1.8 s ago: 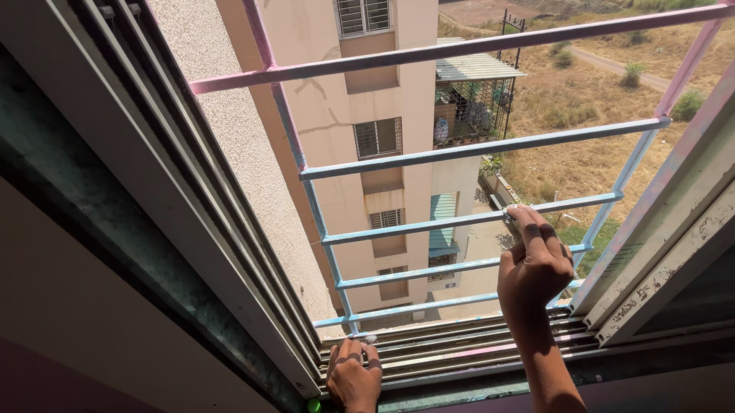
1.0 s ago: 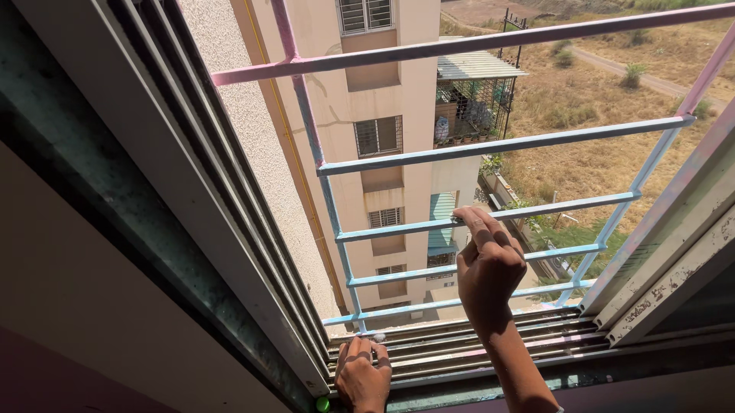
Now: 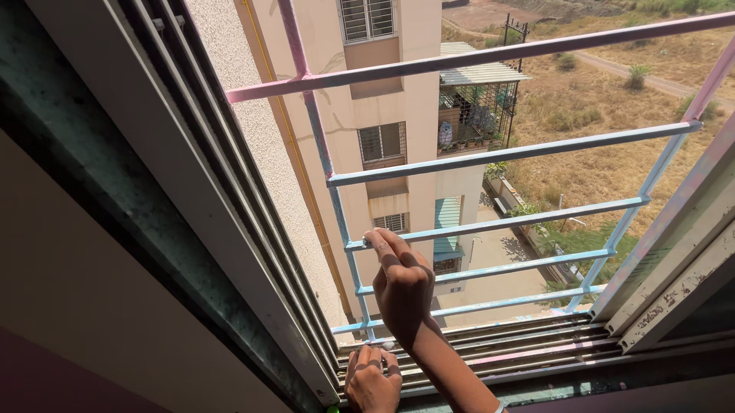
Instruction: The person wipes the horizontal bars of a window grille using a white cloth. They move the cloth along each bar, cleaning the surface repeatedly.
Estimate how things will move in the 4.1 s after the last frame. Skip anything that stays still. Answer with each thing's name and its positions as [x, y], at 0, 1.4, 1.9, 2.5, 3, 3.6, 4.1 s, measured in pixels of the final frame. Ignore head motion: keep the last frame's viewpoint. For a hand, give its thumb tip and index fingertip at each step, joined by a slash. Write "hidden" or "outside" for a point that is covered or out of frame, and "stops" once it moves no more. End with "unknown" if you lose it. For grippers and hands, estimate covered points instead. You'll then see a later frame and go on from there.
small white cloth: [370, 237] [352, 238] [436, 230] [439, 230] [516, 218] [529, 214] [603, 202]
right hand: [407, 248]/[391, 227] [390, 255]/[368, 242] [434, 247]/[419, 226] [480, 241]/[464, 224] [526, 239]/[515, 212] [568, 232]/[558, 205] [598, 239]/[591, 205]

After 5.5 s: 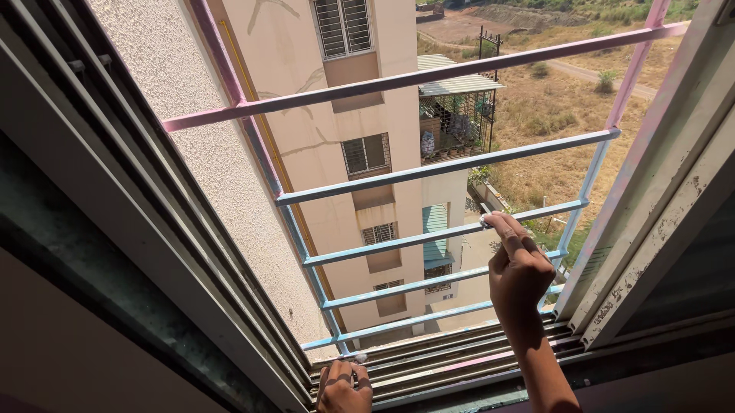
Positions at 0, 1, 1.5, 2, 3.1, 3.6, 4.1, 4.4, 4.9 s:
small white cloth: [486, 219] [381, 245] [410, 238] [311, 259] [342, 252] [481, 220] [465, 225] [469, 227] [500, 214]
left hand: [354, 365]/[351, 367] [356, 362]/[352, 362] [366, 371]/[362, 371] [365, 377]/[359, 370] [358, 369]/[351, 367] [352, 366]/[352, 373] stops
right hand: [497, 241]/[482, 215] [409, 254]/[393, 241] [405, 264]/[394, 233] [347, 266]/[327, 250] [377, 258]/[357, 244] [475, 237]/[462, 213] [495, 239]/[481, 211] [477, 240]/[474, 224] [522, 234]/[517, 202]

